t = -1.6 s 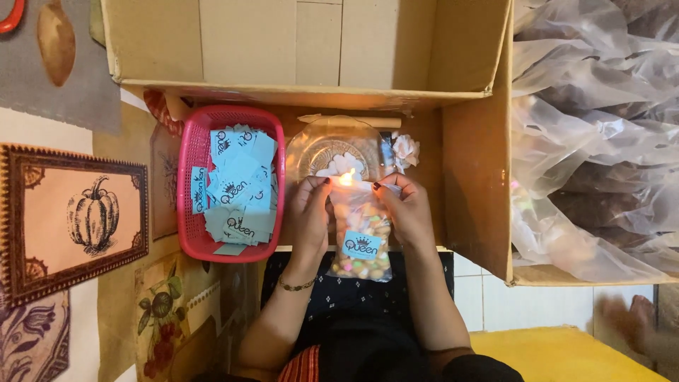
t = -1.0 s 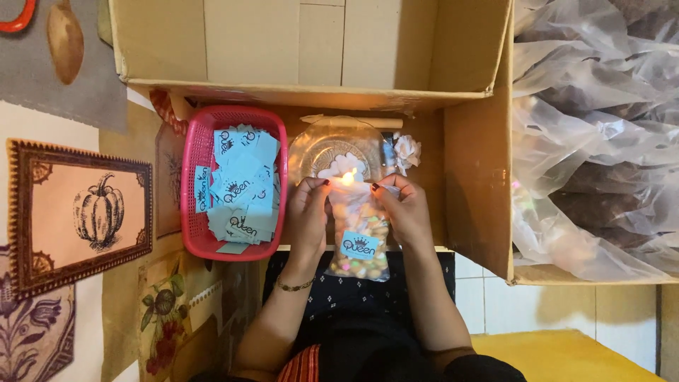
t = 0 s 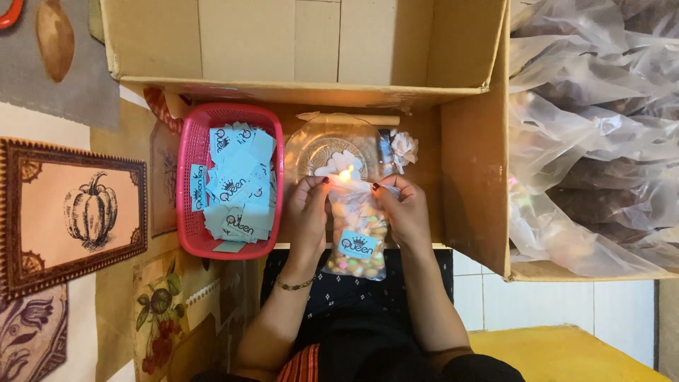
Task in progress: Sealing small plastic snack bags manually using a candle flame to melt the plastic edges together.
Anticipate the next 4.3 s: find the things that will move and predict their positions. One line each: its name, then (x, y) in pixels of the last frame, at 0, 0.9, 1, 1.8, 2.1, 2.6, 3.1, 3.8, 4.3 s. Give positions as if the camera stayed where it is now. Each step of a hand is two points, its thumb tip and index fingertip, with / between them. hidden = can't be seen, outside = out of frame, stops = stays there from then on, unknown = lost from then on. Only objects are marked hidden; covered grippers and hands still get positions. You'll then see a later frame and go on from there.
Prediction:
clear snack bag with blue Queen label: (355, 232) (363, 233) (364, 234) (357, 233) (360, 234) (362, 235) (362, 233) (372, 243) (373, 259)
left hand: (325, 182)/(325, 182) (337, 182)/(337, 184) (338, 181)/(338, 185) (332, 183)/(329, 186) (336, 183)/(334, 185) (339, 183)/(339, 187) (331, 190)/(327, 192) (343, 225)/(318, 195) (344, 232)/(344, 236)
right hand: (374, 190)/(372, 189) (382, 191)/(382, 190) (382, 191)/(384, 190) (377, 192)/(377, 192) (381, 192)/(382, 192) (384, 194)/(386, 194) (385, 195)/(387, 194) (394, 222)/(397, 222) (392, 234)/(396, 237)

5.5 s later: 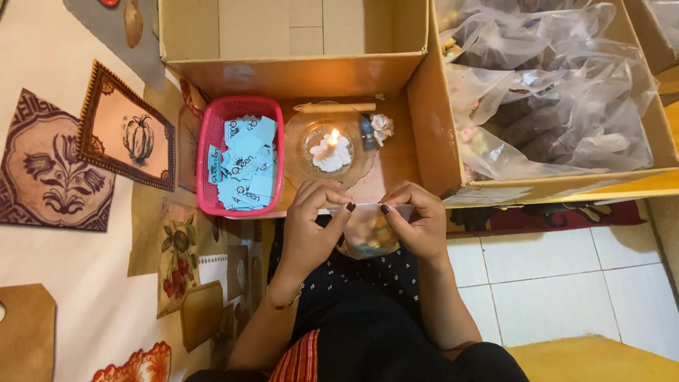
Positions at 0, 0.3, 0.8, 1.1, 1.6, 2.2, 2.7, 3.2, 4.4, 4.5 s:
clear snack bag with blue Queen label: (368, 229) (366, 224) (361, 216) (359, 203) (358, 192) (358, 184) (356, 187) (358, 184) (374, 187) (368, 190)
left hand: (349, 206)/(348, 205) (360, 212)/(352, 189) (352, 197)/(352, 194) (361, 191)/(356, 177) (359, 187)/(351, 157) (350, 171)/(349, 171) (329, 177)/(328, 176) (336, 175)/(337, 154) (277, 158)/(281, 186) (292, 158)/(298, 170)
right hand: (379, 206)/(383, 209) (375, 202)/(380, 205) (369, 197)/(374, 201) (366, 190)/(370, 193) (365, 179)/(368, 182) (366, 175)/(368, 177) (370, 175)/(371, 179) (374, 170)/(375, 174) (396, 168)/(399, 173) (388, 170)/(390, 175)

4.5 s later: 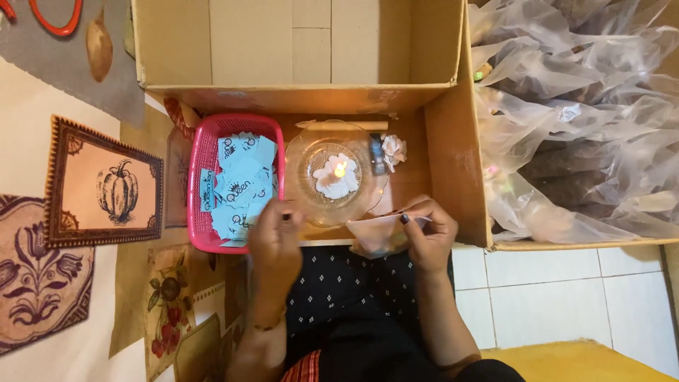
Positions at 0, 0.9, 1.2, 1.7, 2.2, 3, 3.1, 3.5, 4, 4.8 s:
clear snack bag with blue Queen label: (379, 235) (373, 244) (375, 247) (381, 244) (360, 260) (179, 32) (186, 36) (205, 51) (207, 63) (207, 63)
crumpled white tissue: (394, 151) (394, 151) (394, 151) (394, 151) (394, 151) (394, 151) (394, 151) (394, 151) (394, 151) (399, 172)
left hand: (297, 209)/(303, 219) (369, 234)/(348, 219) (363, 236)/(334, 231) (312, 227)/(290, 229) (341, 257)/(355, 229) (136, 24)/(151, 36) (141, 34)/(158, 54) (172, 58)/(181, 63) (163, 53)/(159, 57) (366, 213)/(367, 209)
right hand: (402, 214)/(404, 218) (384, 228)/(385, 230) (389, 229)/(390, 232) (414, 222)/(413, 227) (362, 255)/(362, 250) (382, 218)/(374, 206) (382, 211)/(375, 202) (392, 192)/(390, 179) (399, 182)/(407, 159) (399, 178)/(400, 174)

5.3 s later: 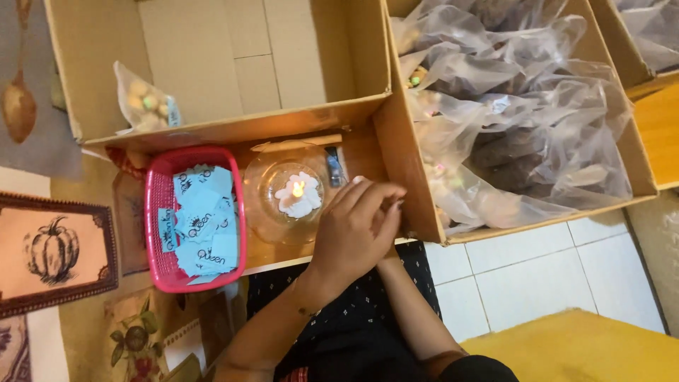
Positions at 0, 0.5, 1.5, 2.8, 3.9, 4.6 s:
clear plastic bag of snacks: (456, 191) (459, 180) (438, 250) (209, 297) (263, 270) (310, 276)
blue Queen paper label: hidden hidden hidden (208, 228) (252, 214) (316, 274)
crumpled white tissue: (358, 180) (362, 161) stops
left hand: (398, 206)/(404, 192) (462, 217)/(480, 203) (411, 245)/(421, 238) (248, 325)/(225, 300) (285, 314)/(269, 275) (321, 321)/(313, 257)
right hand: (365, 208)/(359, 202) (360, 192)/(364, 173) (363, 208)/(360, 192) (222, 234)/(210, 225) (269, 208)/(261, 193) (331, 281)/(347, 272)

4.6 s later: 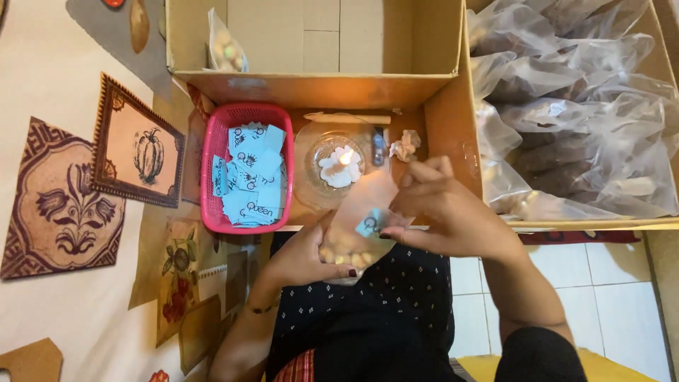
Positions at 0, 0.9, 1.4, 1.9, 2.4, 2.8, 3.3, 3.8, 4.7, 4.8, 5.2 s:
clear plastic bag of snacks: (358, 230) (363, 241) (365, 224) (364, 224) (361, 236) (364, 231) (376, 229) (374, 233) (382, 224) stops
blue Queen paper label: (370, 223) (368, 241) (367, 230) (362, 238) (359, 251) (354, 255) (351, 256) (358, 255) hidden hidden hidden
left hand: (357, 277)/(357, 218) (365, 269)/(362, 219) (367, 266)/(361, 221) (367, 262)/(360, 218) (366, 258)/(352, 200) (366, 260)/(360, 206) (367, 267)/(364, 212) (372, 265)/(354, 213) (353, 219)/(362, 211) (356, 218)/(363, 208) (359, 217)/(368, 203)
right hand: (384, 231)/(399, 226) (395, 228)/(396, 225) (386, 203)/(387, 210) (393, 198)/(385, 211) (393, 206)/(383, 223) (385, 215)/(381, 226) (445, 220)/(428, 215) (403, 230)/(402, 215) (434, 205)/(413, 171) (418, 210)/(398, 174) (401, 201)/(397, 198)

